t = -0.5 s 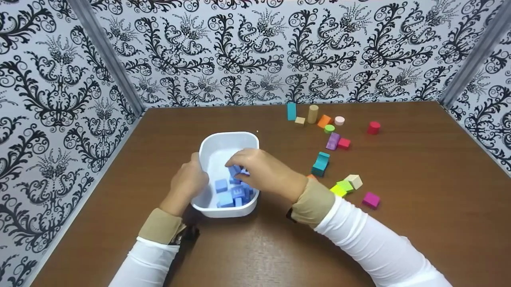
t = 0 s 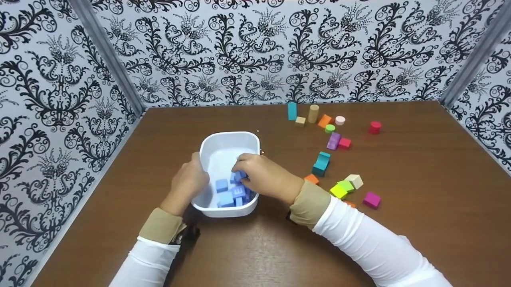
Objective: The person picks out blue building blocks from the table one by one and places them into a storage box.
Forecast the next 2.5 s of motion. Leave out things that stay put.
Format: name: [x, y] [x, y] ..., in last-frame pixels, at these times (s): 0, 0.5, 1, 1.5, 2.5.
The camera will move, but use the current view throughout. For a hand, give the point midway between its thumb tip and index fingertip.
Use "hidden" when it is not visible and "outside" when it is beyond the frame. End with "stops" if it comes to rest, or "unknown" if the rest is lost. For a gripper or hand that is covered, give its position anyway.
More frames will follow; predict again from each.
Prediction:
right hand: [237, 179] [241, 181] [239, 181] [261, 151] [349, 124]

